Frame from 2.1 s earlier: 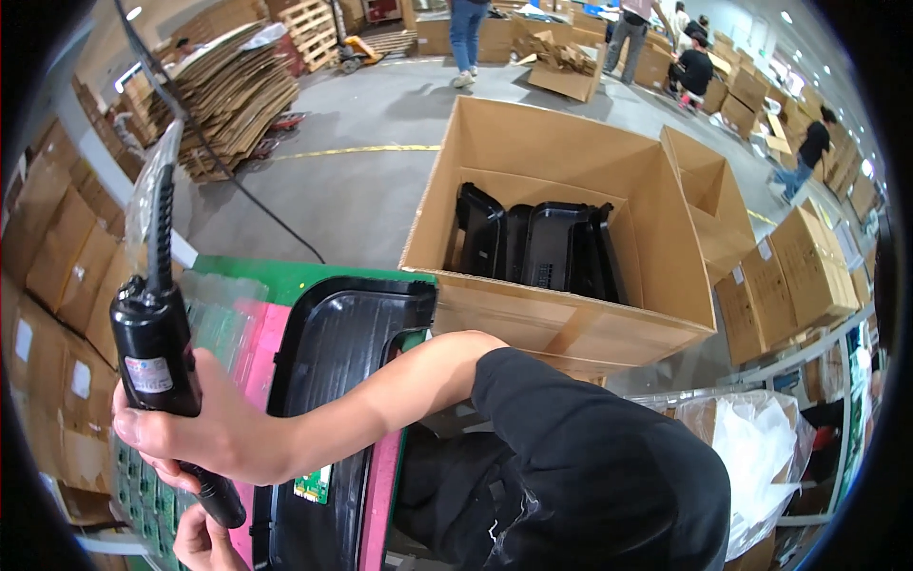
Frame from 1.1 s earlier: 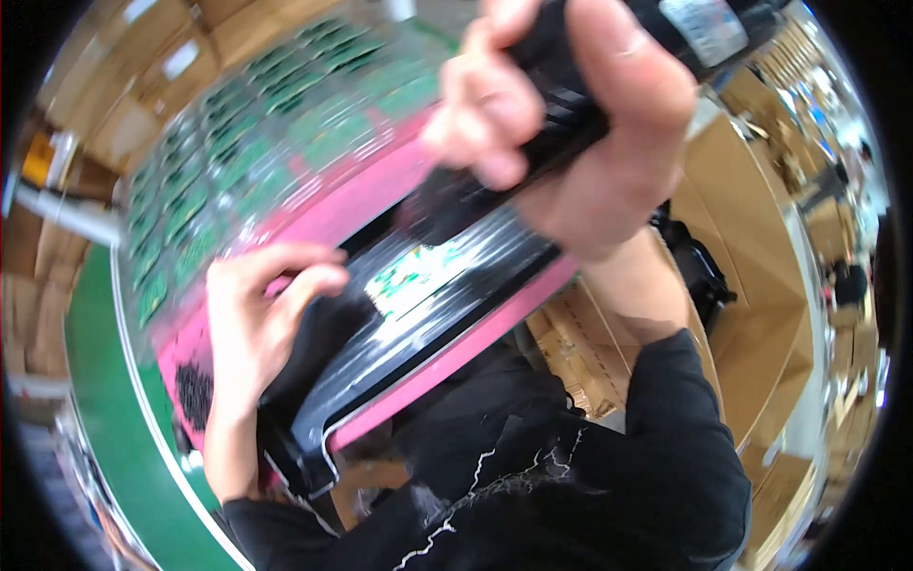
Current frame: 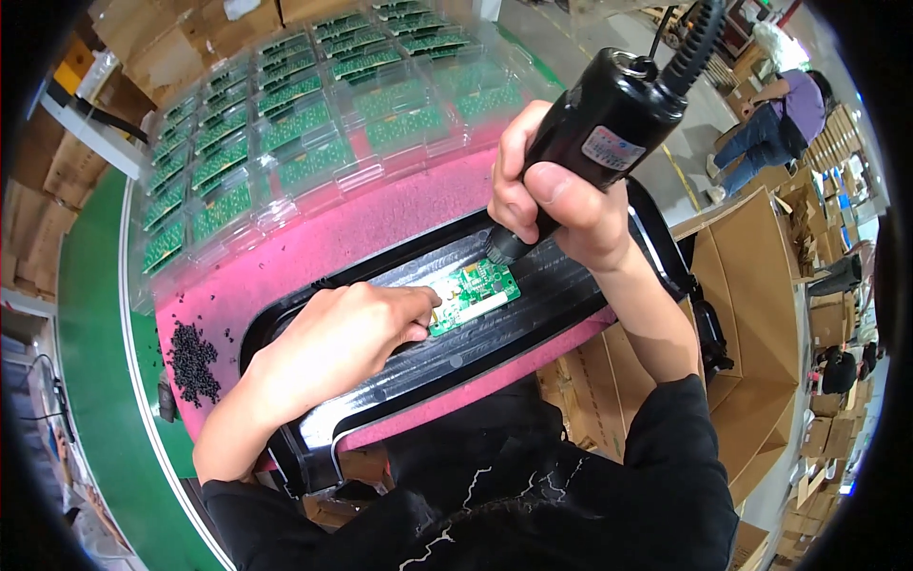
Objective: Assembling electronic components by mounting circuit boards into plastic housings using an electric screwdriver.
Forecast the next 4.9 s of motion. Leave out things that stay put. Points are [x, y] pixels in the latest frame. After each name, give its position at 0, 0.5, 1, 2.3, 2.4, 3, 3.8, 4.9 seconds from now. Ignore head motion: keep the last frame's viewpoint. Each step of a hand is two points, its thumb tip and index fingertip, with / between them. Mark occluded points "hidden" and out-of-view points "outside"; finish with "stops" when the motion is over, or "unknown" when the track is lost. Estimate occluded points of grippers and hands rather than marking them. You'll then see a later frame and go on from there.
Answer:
black electric screwdriver: [585, 150] [644, 194] [677, 215] [511, 167] [503, 166] [613, 224] [641, 244] [599, 250]
left hand: [419, 331]/[415, 318] [427, 313]/[424, 299] [430, 312]/[434, 285] [387, 257]/[380, 251] [387, 259]/[381, 252] [423, 295]/[413, 272] [425, 294]/[425, 275] [412, 254]/[373, 262]
right hand: [527, 175]/[507, 165] [709, 244]/[581, 179] [811, 302]/[725, 206] [447, 199]/[407, 199] [435, 198]/[399, 196] [807, 253]/[702, 150] [817, 349]/[780, 228] [659, 293]/[523, 236]

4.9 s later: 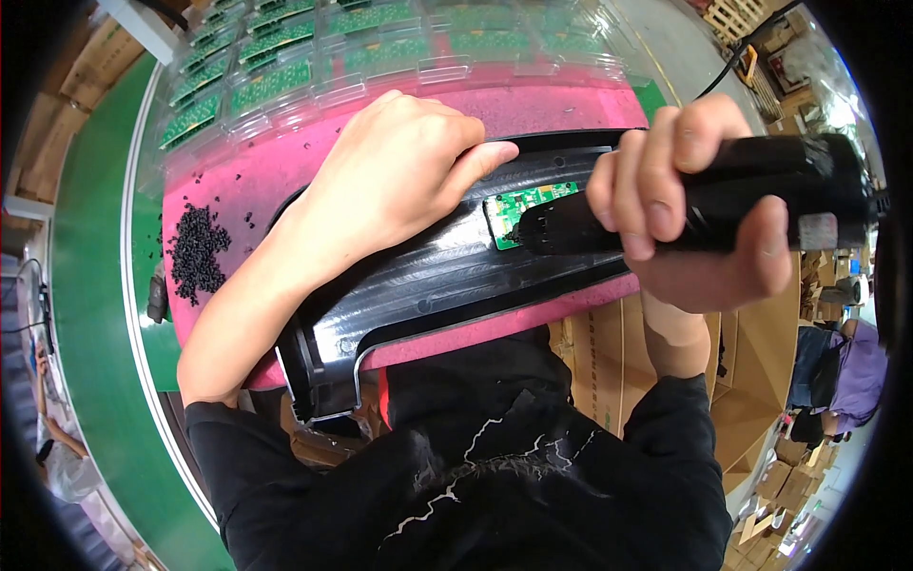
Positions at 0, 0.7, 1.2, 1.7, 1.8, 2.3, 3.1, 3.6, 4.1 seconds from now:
black electric screwdriver: [692, 200] [658, 178] [768, 241] [753, 177] [740, 173] [709, 161] [634, 74] [622, 83] [622, 83]
left hand: [499, 158]/[452, 157] [483, 207]/[475, 188] [518, 234]/[516, 212] [517, 192]/[494, 78] [503, 168]/[480, 83] [456, 148]/[464, 103] [688, 311]/[788, 370] unknown
right hand: [800, 221]/[692, 141] [621, 224]/[598, 172] [874, 318]/[818, 200] [795, 174]/[725, 129] [773, 160]/[709, 126] [694, 168]/[656, 139] [673, 37]/[662, 50] [754, 105]/[747, 97] [737, 252]/[762, 251]

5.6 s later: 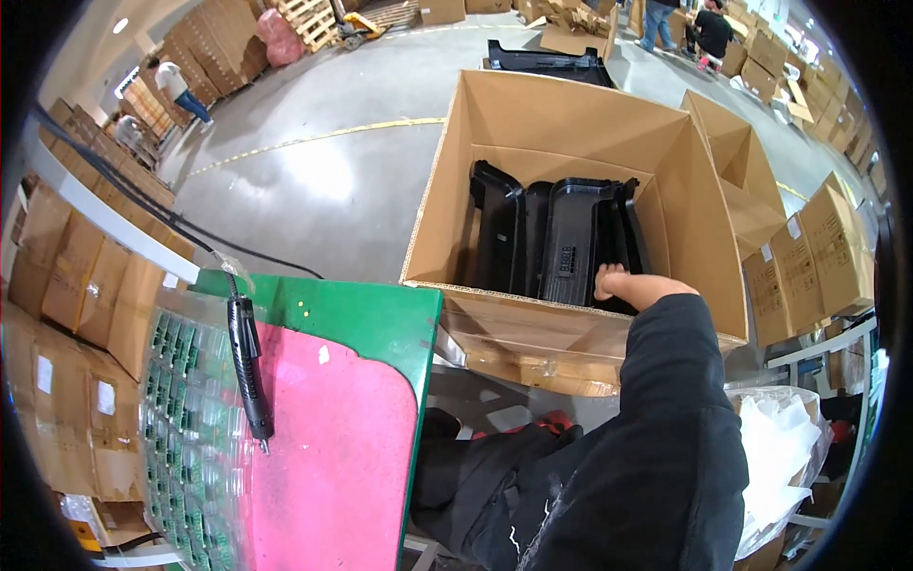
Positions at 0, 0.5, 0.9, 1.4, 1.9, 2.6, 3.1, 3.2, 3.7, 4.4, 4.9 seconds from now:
black plastic housing: [573, 248] [573, 248] [573, 248] [573, 248] [573, 248] [570, 233] [384, 374] [358, 422] [322, 501] [333, 507] [355, 491]
green circuit board: hidden hidden hidden hidden hidden hidden hidden hidden hidden [174, 404] [213, 536]
right hand: [601, 294]/[605, 271] [603, 301]/[606, 307] [611, 293]/[615, 294] [577, 294]/[582, 292] [563, 317]/[562, 324] [543, 246]/[549, 252] [401, 383]/[414, 397] [375, 458]/[394, 469] outside [190, 381]/[170, 381] [237, 486]/[190, 505]

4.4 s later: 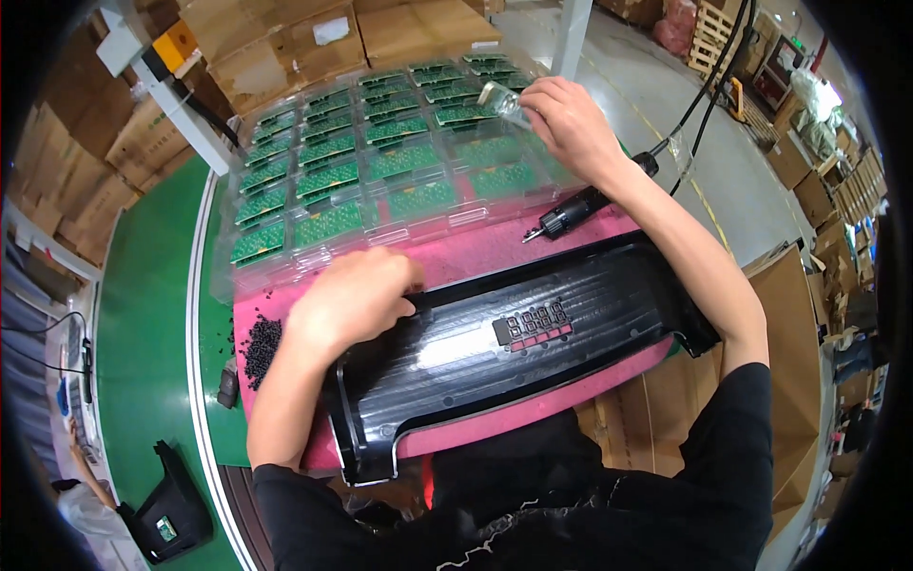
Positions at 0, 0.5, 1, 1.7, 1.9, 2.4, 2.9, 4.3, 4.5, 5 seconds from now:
black electric screwdriver: [588, 200] [588, 200] [588, 200] [588, 200] [588, 200] [588, 200] [598, 186] [639, 317] [626, 322] [643, 317]
green circuit board: [506, 104] [489, 231] [536, 282] [534, 325] stops
left hand: [398, 314]/[405, 284] [464, 255]/[473, 228] [490, 325]/[498, 256] [500, 358]/[499, 308] [497, 358]/[494, 310] [489, 364]/[494, 304] [496, 351]/[495, 295] [500, 324]/[502, 310] [498, 332]/[503, 314] [483, 322]/[489, 308]
right hand: [536, 117]/[526, 93] [565, 242]/[542, 188] [593, 304]/[590, 245] [579, 334]/[571, 289] [578, 335]/[570, 290] [584, 337]/[572, 280] [620, 160]/[627, 141] [812, 357]/[733, 238] [800, 376]/[710, 250] [797, 373]/[708, 251]

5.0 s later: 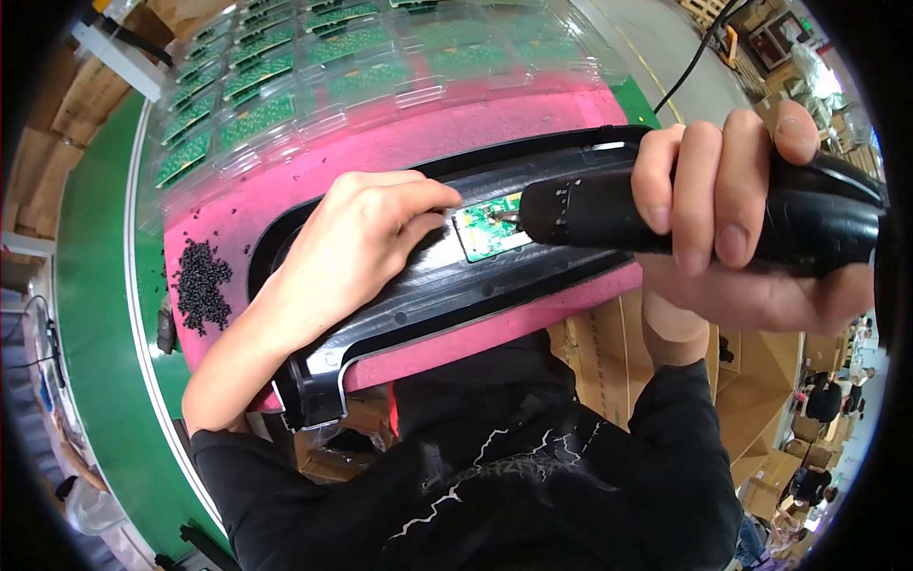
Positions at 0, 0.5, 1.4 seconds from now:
black electric screwdriver: [685, 211] [681, 131] [664, 131]
left hand: [441, 219]/[449, 201] [459, 268]/[453, 248] [460, 279]/[444, 263]
right hand: [853, 333]/[799, 124] [750, 116]/[644, 78] [647, 137]/[587, 102]

